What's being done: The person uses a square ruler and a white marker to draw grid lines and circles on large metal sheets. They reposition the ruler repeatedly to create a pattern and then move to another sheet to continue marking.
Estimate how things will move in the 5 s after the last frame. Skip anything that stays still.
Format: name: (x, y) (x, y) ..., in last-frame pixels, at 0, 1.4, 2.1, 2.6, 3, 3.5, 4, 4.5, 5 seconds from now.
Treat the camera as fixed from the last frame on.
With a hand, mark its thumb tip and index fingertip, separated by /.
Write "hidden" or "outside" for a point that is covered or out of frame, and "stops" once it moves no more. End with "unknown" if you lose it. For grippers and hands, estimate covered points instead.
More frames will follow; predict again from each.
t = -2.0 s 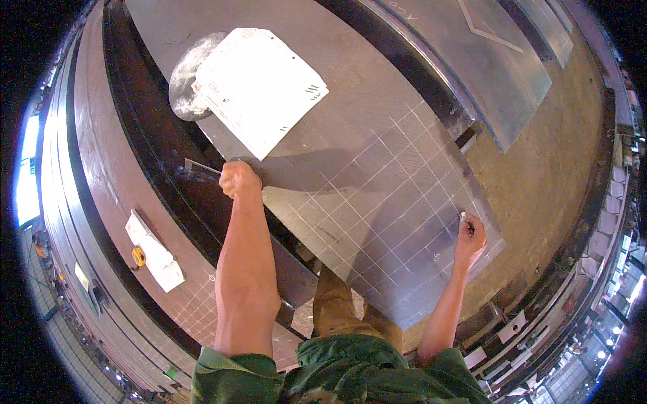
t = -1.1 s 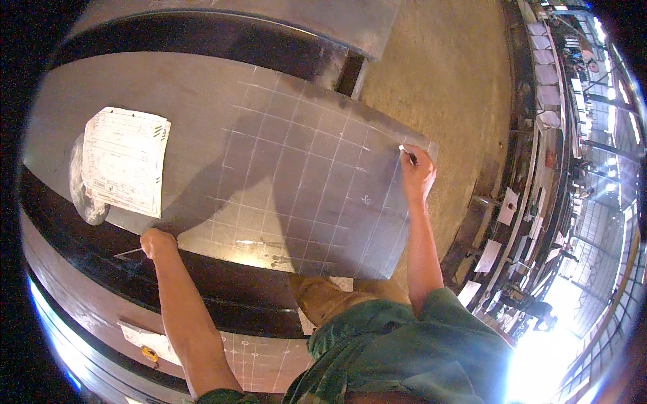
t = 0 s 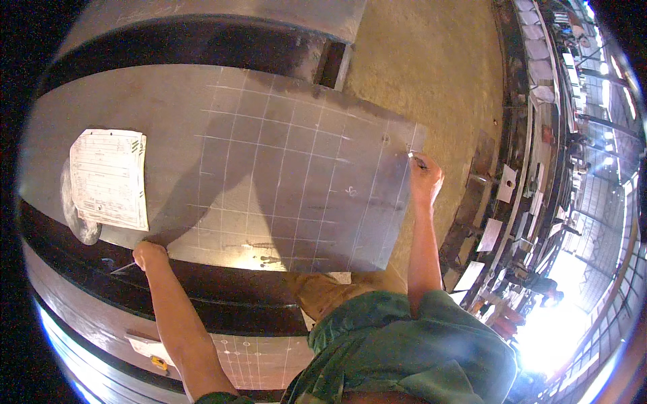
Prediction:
white chalk marker: (411, 156) (363, 248) (350, 266) (364, 248) (361, 254) (387, 251) (384, 252) (387, 250) (362, 263)
right hand: (416, 158)/(418, 154) (362, 254)/(362, 242) (354, 277)/(350, 259) (366, 251)/(367, 245) (361, 257)/(363, 250) (384, 254)/(387, 248) (384, 254)/(387, 248) (385, 250)/(387, 245) (359, 266)/(360, 261)

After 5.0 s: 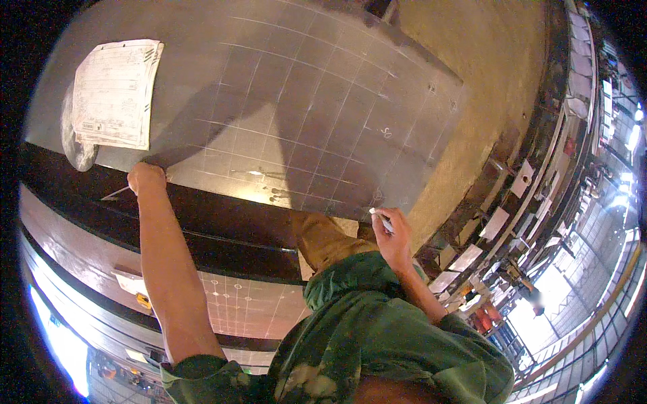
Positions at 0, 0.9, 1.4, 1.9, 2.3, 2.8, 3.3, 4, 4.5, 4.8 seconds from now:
white chalk marker: (379, 215) (364, 218) (402, 117) (415, 95) (411, 96) (410, 91) (399, 76) (395, 84) (407, 70) (360, 53)
metal square ruler: (118, 192) (123, 187) (126, 190) (132, 185) (131, 186) (124, 193) stops
left hand: (154, 170)/(149, 173) (161, 167)/(154, 172) (161, 170)/(154, 171) (159, 164)/(163, 167) (152, 169)/(159, 166) (164, 170)/(159, 171) stops
right hand: (376, 218)/(378, 212) (364, 220)/(364, 215) (402, 125)/(406, 117) (418, 99)/(421, 92) (415, 101)/(417, 94) (413, 97)/(420, 93) (403, 79)/(408, 73) (399, 87)/(403, 80) (403, 75)/(409, 70) (365, 59)/(370, 51)

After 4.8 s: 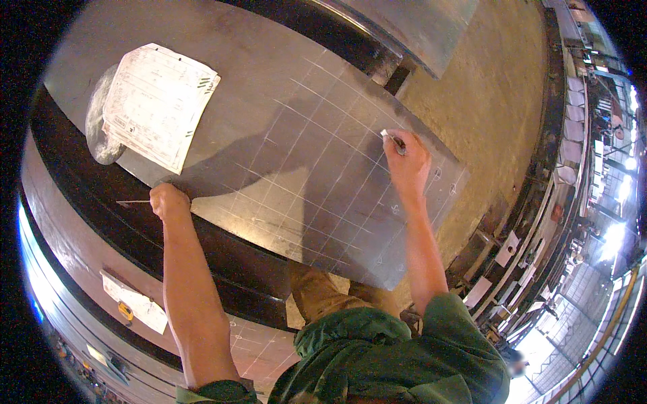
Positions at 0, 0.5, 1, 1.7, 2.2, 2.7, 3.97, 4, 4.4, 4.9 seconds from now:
white chalk marker: (386, 135) (380, 135) (373, 105) (337, 95) (320, 60) (325, 60) (371, 97) (374, 94) (398, 107) (401, 107)
right hand: (389, 141)/(395, 135) (382, 140)/(386, 132) (375, 110)/(379, 104) (336, 102)/(340, 96) (323, 63)/(326, 57) (324, 64)/(328, 57) (372, 101)/(376, 96) (371, 98)/(375, 93) (401, 109)/(403, 105) (401, 111)/(405, 105)

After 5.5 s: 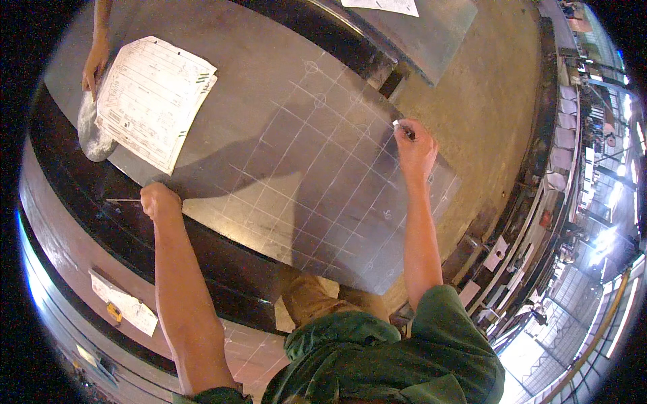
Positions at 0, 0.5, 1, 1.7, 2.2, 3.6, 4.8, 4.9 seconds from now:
white chalk marker: (397, 124) (396, 128) (388, 173) (373, 161) (340, 145) (282, 104) (246, 165) (245, 169)
right hand: (400, 131)/(403, 126) (407, 130)/(410, 127) (389, 177)/(393, 171) (375, 167)/(379, 160) (344, 149)/(347, 141) (287, 110)/(290, 102) (251, 168)/(251, 160) (252, 171)/(251, 164)

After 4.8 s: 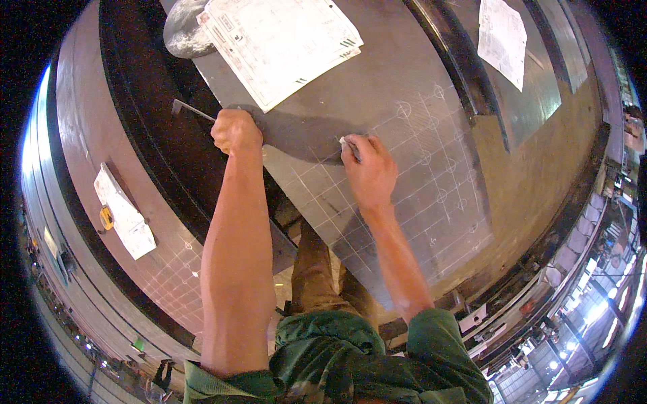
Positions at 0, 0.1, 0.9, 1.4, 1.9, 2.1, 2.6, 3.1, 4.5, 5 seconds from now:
white chalk marker: (345, 142) (342, 146) (383, 200) (368, 200) (394, 201) (396, 227) (395, 230) (399, 230) (386, 253) (372, 237)
left hand: (231, 119)/(235, 127) (231, 119)/(236, 126) (242, 121)/(238, 124) (244, 127)/(236, 126) (246, 128)/(236, 125) (245, 128)/(235, 124) (242, 129)/(231, 123) (240, 128)/(229, 122) (237, 126)/(228, 121) (241, 129)/(231, 118)
right hand: (349, 148)/(352, 141) (348, 151)/(350, 144) (387, 201)/(391, 195) (373, 203)/(376, 196) (391, 205)/(397, 198) (398, 228)/(402, 223) (394, 233)/(398, 229) (398, 234)/(402, 229) (385, 256)/(388, 252) (375, 240)/(379, 235)

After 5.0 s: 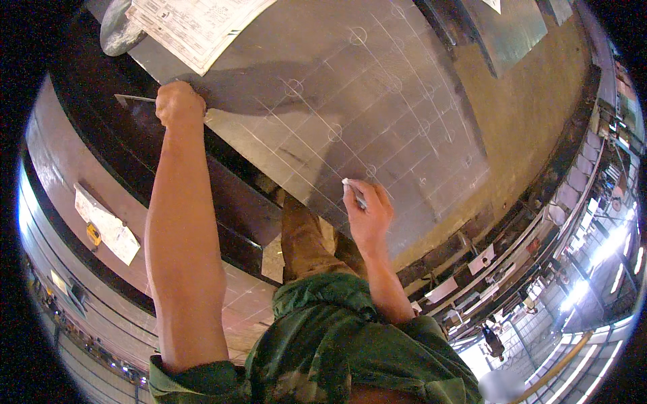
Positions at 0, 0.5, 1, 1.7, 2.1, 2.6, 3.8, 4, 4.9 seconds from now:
white chalk marker: (350, 186) (340, 170) (346, 169) (301, 137) (308, 142) (318, 163) (382, 271) (387, 279) (408, 278)
metal square ruler: (137, 98) (138, 99) (139, 98) (142, 98) (144, 98) (140, 93) (182, 139) (192, 179) (240, 234)
left hand: (193, 105)/(181, 97) (194, 104)/(183, 100) (195, 105)/(185, 100) (196, 103)/(188, 100) (198, 99)/(190, 101) (192, 95)/(187, 98) (150, 126)/(163, 119) (158, 172)/(176, 156) (221, 231)/(235, 207)
right hand: (354, 189)/(357, 183) (343, 174)/(344, 168) (346, 175)/(349, 168) (306, 141)/(308, 133) (311, 145)/(313, 138) (317, 169)/(320, 162) (378, 271)/(382, 263) (384, 283)/(388, 279) (407, 280)/(410, 278)

